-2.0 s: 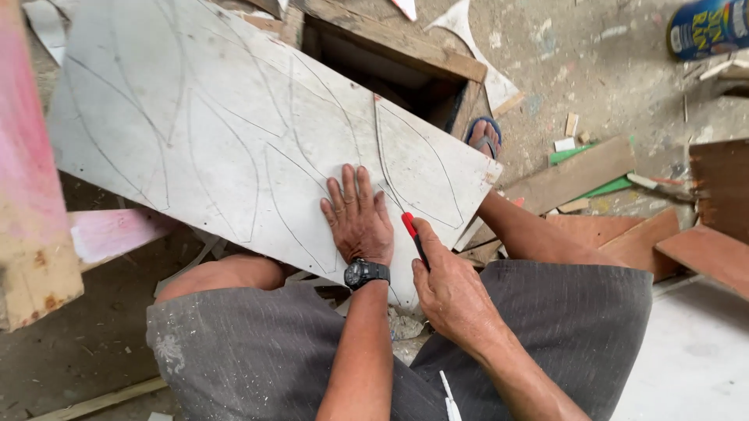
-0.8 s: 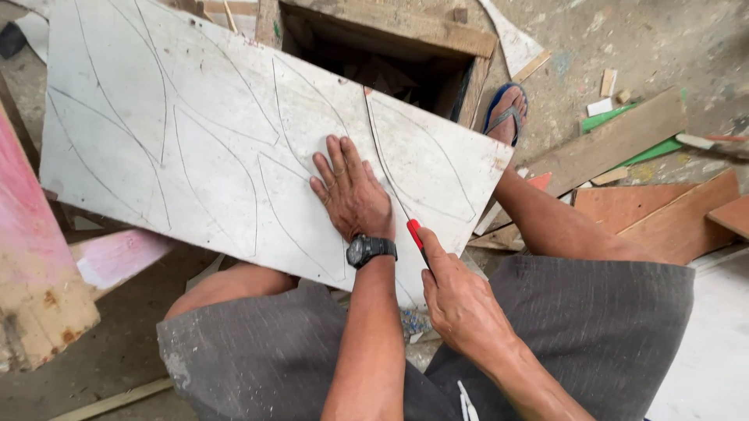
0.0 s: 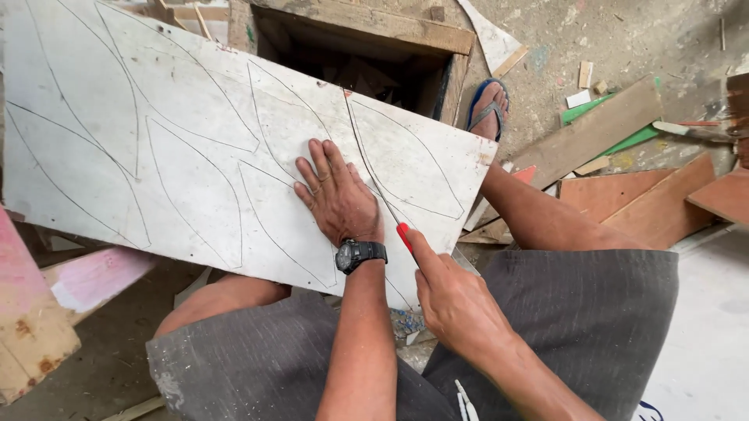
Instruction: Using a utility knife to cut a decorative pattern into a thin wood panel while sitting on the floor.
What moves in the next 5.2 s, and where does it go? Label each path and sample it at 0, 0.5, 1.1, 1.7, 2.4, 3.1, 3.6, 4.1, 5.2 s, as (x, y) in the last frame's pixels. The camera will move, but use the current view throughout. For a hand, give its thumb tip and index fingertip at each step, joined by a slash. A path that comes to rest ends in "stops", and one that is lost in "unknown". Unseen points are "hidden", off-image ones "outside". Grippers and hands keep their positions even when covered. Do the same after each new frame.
red-handled saw knife: (405, 235) (419, 257) (403, 228) (399, 219) (441, 291) (445, 283) (405, 227) (452, 289) (428, 251)
right hand: (423, 278)/(409, 225) (433, 306)/(425, 247) (420, 280)/(410, 221) (419, 266)/(403, 216) (460, 343)/(448, 281) (471, 341)/(453, 276) (427, 268)/(409, 215) (480, 340)/(457, 279) (458, 297)/(434, 245)

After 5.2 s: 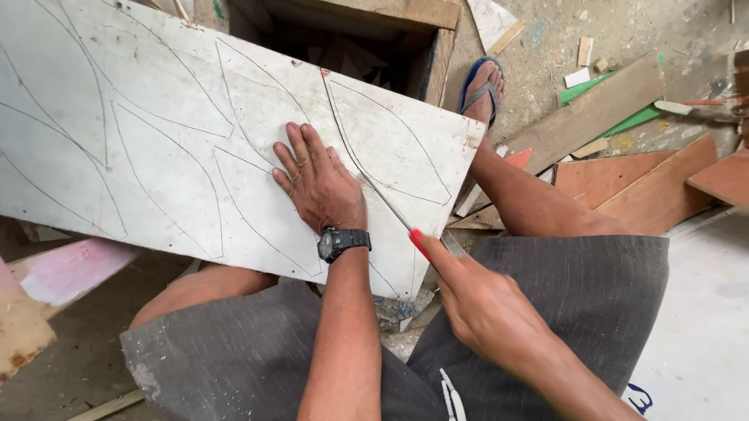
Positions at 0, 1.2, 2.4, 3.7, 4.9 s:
red-handled saw knife: (418, 240) (467, 286) (413, 228) (479, 272) (442, 245)
right hand: (448, 287)/(425, 234) (493, 340)/(467, 279) (443, 282)/(420, 227) (516, 328)/(483, 267) (480, 297)/(448, 236)

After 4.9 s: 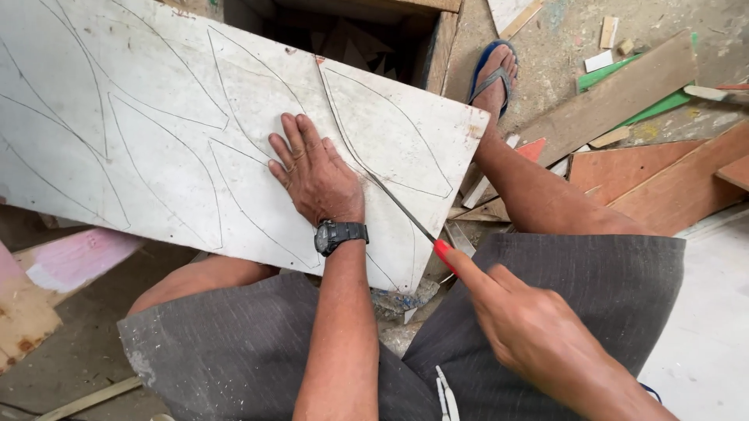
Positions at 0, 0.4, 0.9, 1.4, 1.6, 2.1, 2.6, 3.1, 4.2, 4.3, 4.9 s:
red-handled saw knife: (444, 250) (438, 234) (495, 282) (404, 208) (439, 238) (390, 197) (469, 261) (404, 205) (465, 262) (468, 263) (394, 196)
right hand: (482, 305)/(449, 241) (480, 284)/(446, 225) (539, 342)/(498, 277) (442, 259)/(408, 202) (479, 297)/(444, 235) (428, 238)/(399, 190) (510, 321)/(474, 255) (439, 247)/(408, 196) (503, 309)/(467, 247) (509, 314)/(471, 251) (421, 235)/(395, 191)

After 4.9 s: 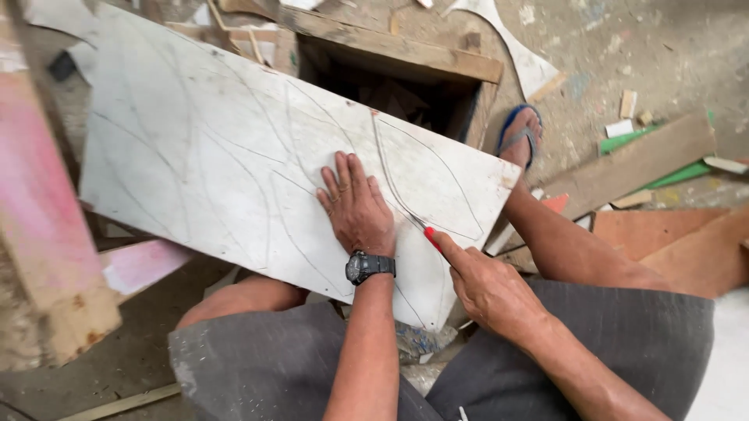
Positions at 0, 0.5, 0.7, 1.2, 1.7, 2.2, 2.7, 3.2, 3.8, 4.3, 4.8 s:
white wood panel with leaf outlines: (287, 164) (322, 169) (312, 168) (310, 127) (326, 89) (300, 91) (309, 83) (308, 74) (317, 72) (318, 86) (317, 76)
red-handled saw knife: (432, 236) (445, 235) (440, 236) (455, 243) (434, 222) (423, 213) (470, 314) (447, 244) (466, 266) (473, 298) (468, 274)
left hand: (371, 181)/(351, 156) (272, 241)/(223, 251) (280, 237)/(253, 249) (252, 196)/(247, 182) (306, 169)/(264, 151) (394, 189)/(375, 160) (395, 191)/(380, 160) (396, 189)/(382, 160) (397, 187)/(384, 157) stops
right hand: (455, 274)/(433, 232) (467, 273)/(451, 227) (461, 271)/(445, 225) (466, 280)/(458, 231) (437, 257)/(436, 214) (425, 248)/(427, 206) (486, 372)/(481, 310) (456, 293)/(456, 236) (479, 320)/(471, 262) (488, 343)/(484, 282) (484, 328)/(478, 267)

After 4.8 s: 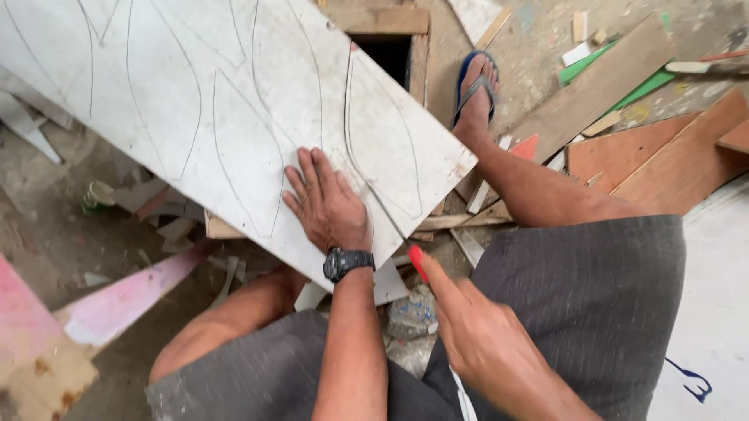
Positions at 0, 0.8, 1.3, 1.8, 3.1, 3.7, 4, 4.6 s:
red-handled saw knife: (417, 258) (430, 281) (390, 216) (390, 215) (422, 257) (447, 278) (401, 223) (415, 237)
right hand: (441, 310)/(426, 250) (456, 331)/(436, 270) (414, 265)/(397, 217) (413, 256)/(400, 210) (445, 306)/(426, 250) (472, 331)/(454, 268) (421, 269)/(408, 216) (438, 283)/(419, 231)

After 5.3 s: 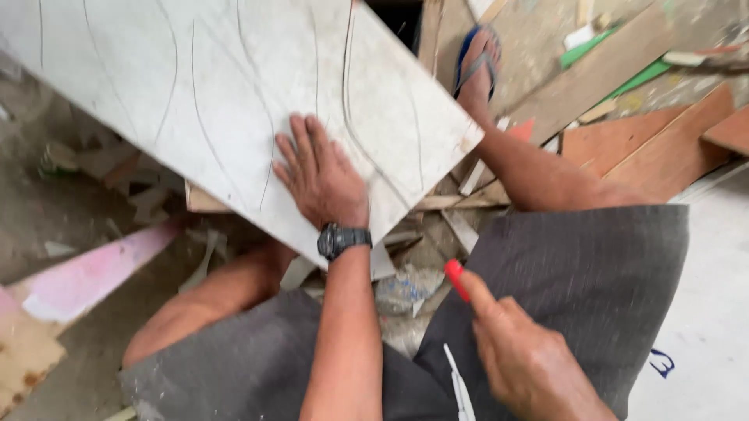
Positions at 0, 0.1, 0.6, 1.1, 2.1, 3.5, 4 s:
white wood panel with leaf outlines: (213, 56) (210, 71) (209, 68) (205, 64) (208, 65) (205, 63) (192, 62)
red-handled saw knife: (454, 274) (443, 276) (441, 277) (394, 214) (449, 276) (401, 217) (394, 219)
right hand: (481, 345)/(458, 283) (471, 324)/(449, 264) (469, 333)/(449, 268) (420, 260)/(402, 213) (474, 330)/(458, 269) (424, 257)/(405, 207) (412, 254)/(398, 208)

